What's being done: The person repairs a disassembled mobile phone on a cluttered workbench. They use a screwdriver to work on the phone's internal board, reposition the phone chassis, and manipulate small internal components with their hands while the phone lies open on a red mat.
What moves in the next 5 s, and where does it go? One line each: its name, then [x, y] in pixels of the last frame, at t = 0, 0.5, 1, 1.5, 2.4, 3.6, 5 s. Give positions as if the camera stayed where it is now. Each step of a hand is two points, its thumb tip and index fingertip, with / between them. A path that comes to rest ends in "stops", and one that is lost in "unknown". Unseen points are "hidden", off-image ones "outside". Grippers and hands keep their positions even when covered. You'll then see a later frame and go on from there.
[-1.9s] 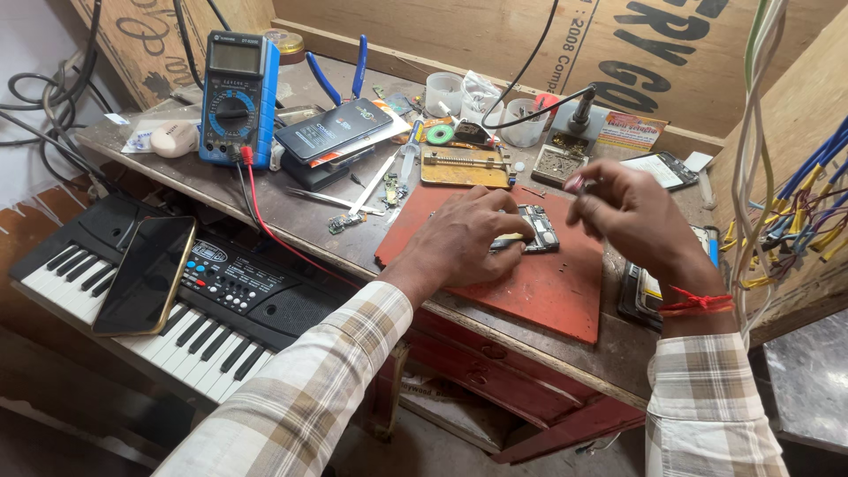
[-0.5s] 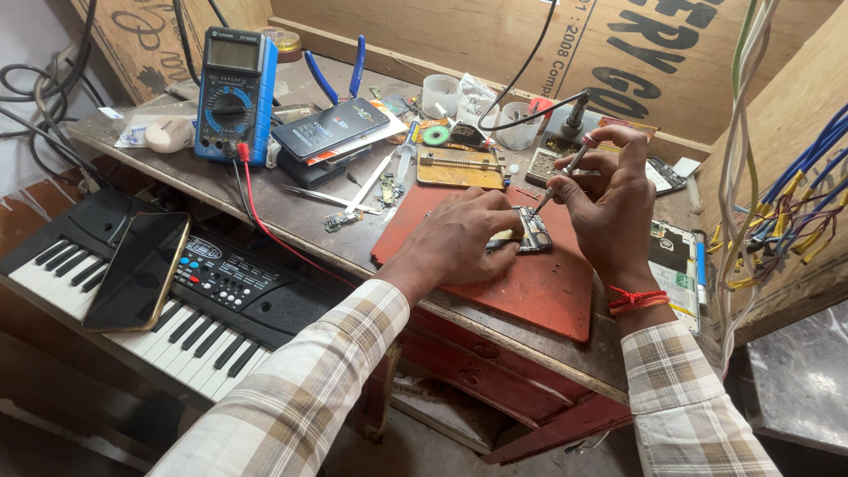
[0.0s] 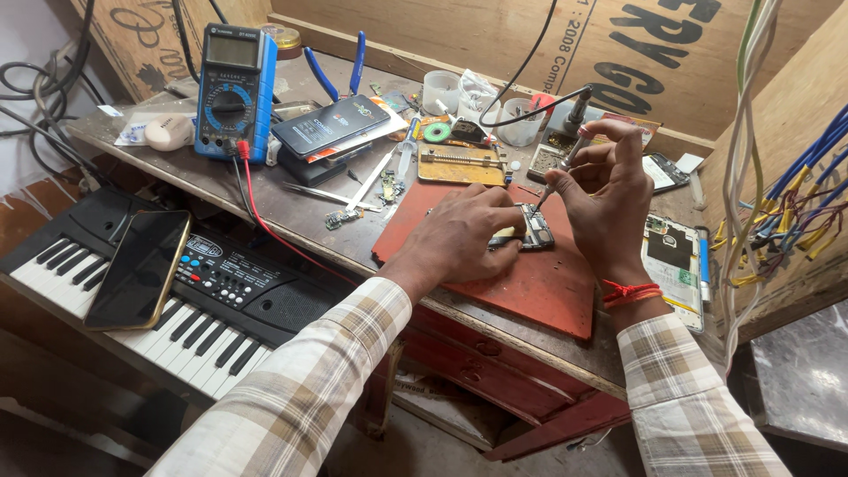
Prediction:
right hand: [547, 169]/[589, 132] [544, 168]/[586, 132] [546, 170]/[580, 136] [558, 164]/[593, 133] [564, 160]/[599, 133] [571, 164]/[604, 137] [571, 160]/[606, 132]

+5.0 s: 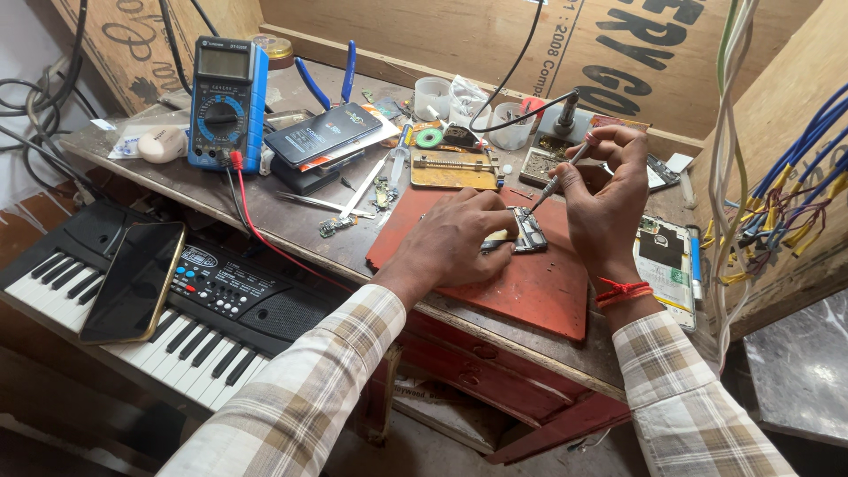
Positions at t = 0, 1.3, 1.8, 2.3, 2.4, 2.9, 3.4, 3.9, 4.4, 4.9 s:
silver precision screwdriver with pink cap: [559, 176] [564, 178] [573, 185] [574, 187] [571, 189] [572, 187] [574, 187] [575, 186] [601, 162] [537, 196]
left hand: [508, 251]/[510, 237] [507, 250]/[509, 236] [510, 249]/[515, 225] [509, 249]/[520, 223] [510, 249]/[513, 220] [510, 250]/[516, 227] [509, 249]/[510, 220] [509, 249]/[509, 220] [509, 250]/[511, 209] [511, 252]/[512, 203]
right hand: [562, 162]/[596, 134] [566, 177]/[599, 138] [569, 185]/[607, 152] [569, 189]/[607, 160] [569, 190]/[606, 163] [568, 187]/[607, 157] [570, 187]/[610, 155] [573, 186]/[612, 153] [583, 165]/[599, 145] [524, 207]/[530, 182]

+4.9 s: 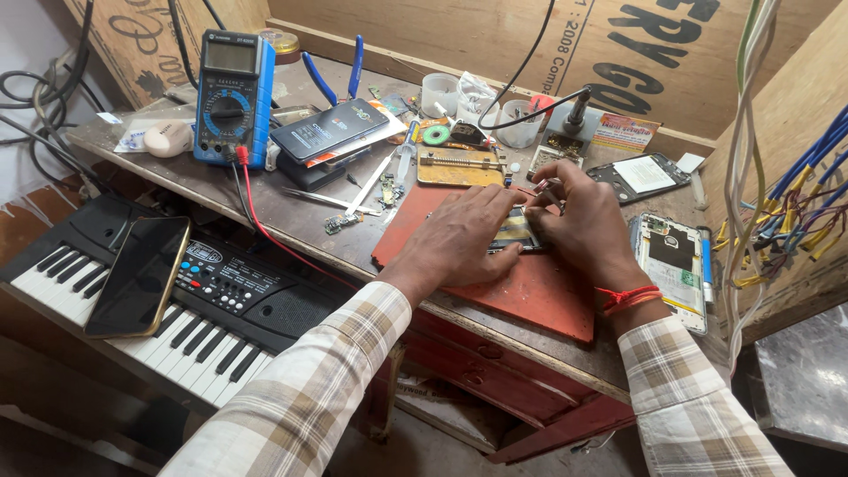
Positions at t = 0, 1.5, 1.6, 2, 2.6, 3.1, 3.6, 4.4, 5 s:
silver precision screwdriver with pink cap: [545, 195] [521, 193] [542, 184] [580, 231] [587, 165] [585, 186] [549, 164] stops
left hand: [517, 251]/[519, 202] [511, 252]/[510, 184] [514, 249]/[512, 181] [514, 249]/[512, 182] [514, 249]/[513, 185] [516, 247]/[514, 187] [517, 249]/[511, 190] [512, 251]/[508, 223] [512, 253]/[507, 225]
right hand: [531, 207]/[538, 181] [532, 211]/[521, 178] [551, 205]/[541, 171] [561, 257]/[556, 224] [586, 171]/[584, 156] [583, 167]/[605, 143] [550, 147]/[576, 114] [551, 153]/[582, 123] [547, 155]/[577, 126]

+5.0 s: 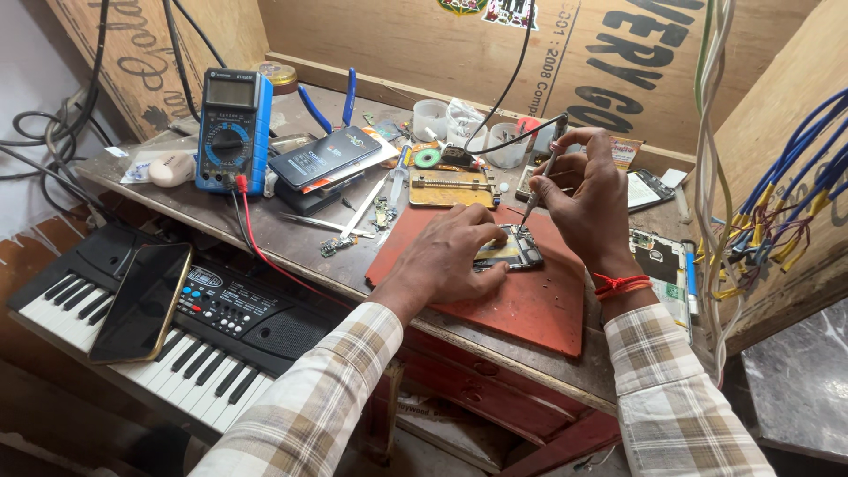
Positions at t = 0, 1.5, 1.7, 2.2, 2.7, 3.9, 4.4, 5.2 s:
right hand: [535, 174]/[562, 146] [537, 174]/[564, 151] [534, 173]/[567, 152] [553, 159]/[577, 153] [555, 155]/[562, 147] [534, 175]/[555, 144] stops

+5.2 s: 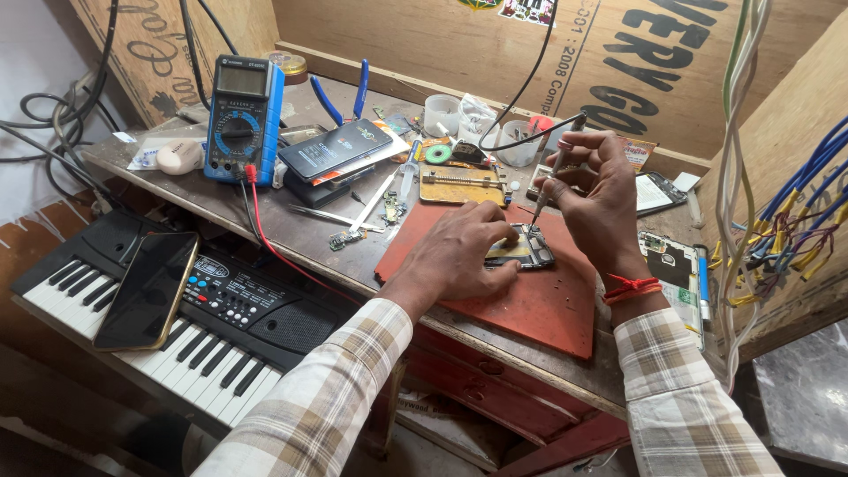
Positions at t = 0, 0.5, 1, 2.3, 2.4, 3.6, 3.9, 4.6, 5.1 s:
silver precision screwdriver with pink cap: [549, 186] [551, 184] [552, 185] [549, 206] [540, 207] [573, 180] [569, 183] [539, 293] [544, 273]
small black phone speaker module: hidden hidden hidden hidden hidden [551, 238] [545, 250] [519, 305] [528, 309]
left hand: [514, 269]/[509, 241] [514, 269]/[510, 240] [514, 268]/[509, 241] [516, 268]/[511, 239] [515, 268]/[511, 238] [514, 267]/[510, 240] [511, 255]/[506, 243] [503, 239]/[505, 228] [504, 239]/[507, 230]
right hand: [544, 178]/[564, 142] [545, 178]/[568, 141] [546, 180]/[573, 140] [532, 227]/[534, 198] [526, 230]/[530, 200] [542, 212]/[556, 179] [533, 221]/[547, 188] [524, 297]/[528, 289] [526, 282]/[530, 275]

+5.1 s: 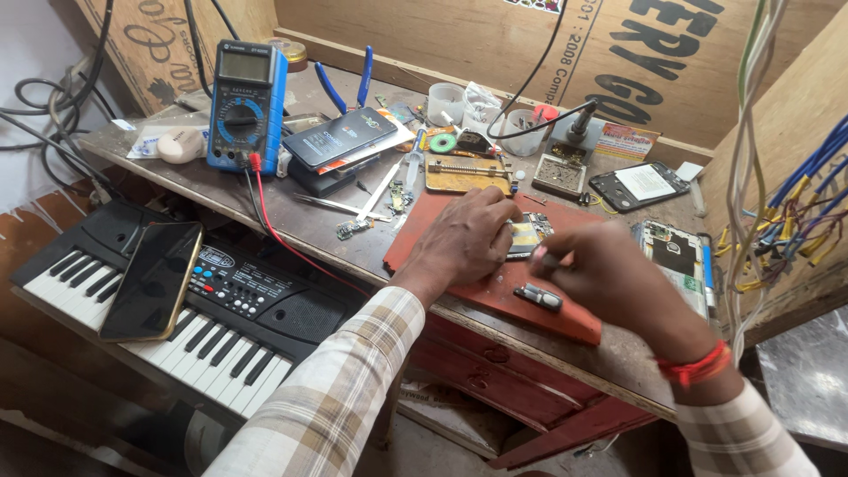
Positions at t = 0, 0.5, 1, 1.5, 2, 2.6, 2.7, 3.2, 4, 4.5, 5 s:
silver precision screwdriver with pink cap: [550, 262] [548, 168] [577, 179] [582, 182] [576, 179] [570, 178] [570, 179] [569, 179] [563, 180] [560, 177] [554, 181]
left hand: [509, 229]/[512, 220] [515, 242]/[509, 223] [520, 262]/[507, 225] [518, 260]/[504, 235] [517, 268]/[506, 235] stops
right hand: [532, 272]/[535, 264] [549, 177]/[543, 164] [575, 162]/[597, 135] [582, 173]/[599, 141] [578, 165]/[610, 132] [570, 168]/[599, 137] [569, 168]/[597, 137] [568, 169]/[597, 136] [560, 160]/[583, 141] [561, 160]/[578, 139] [538, 171]/[565, 142]

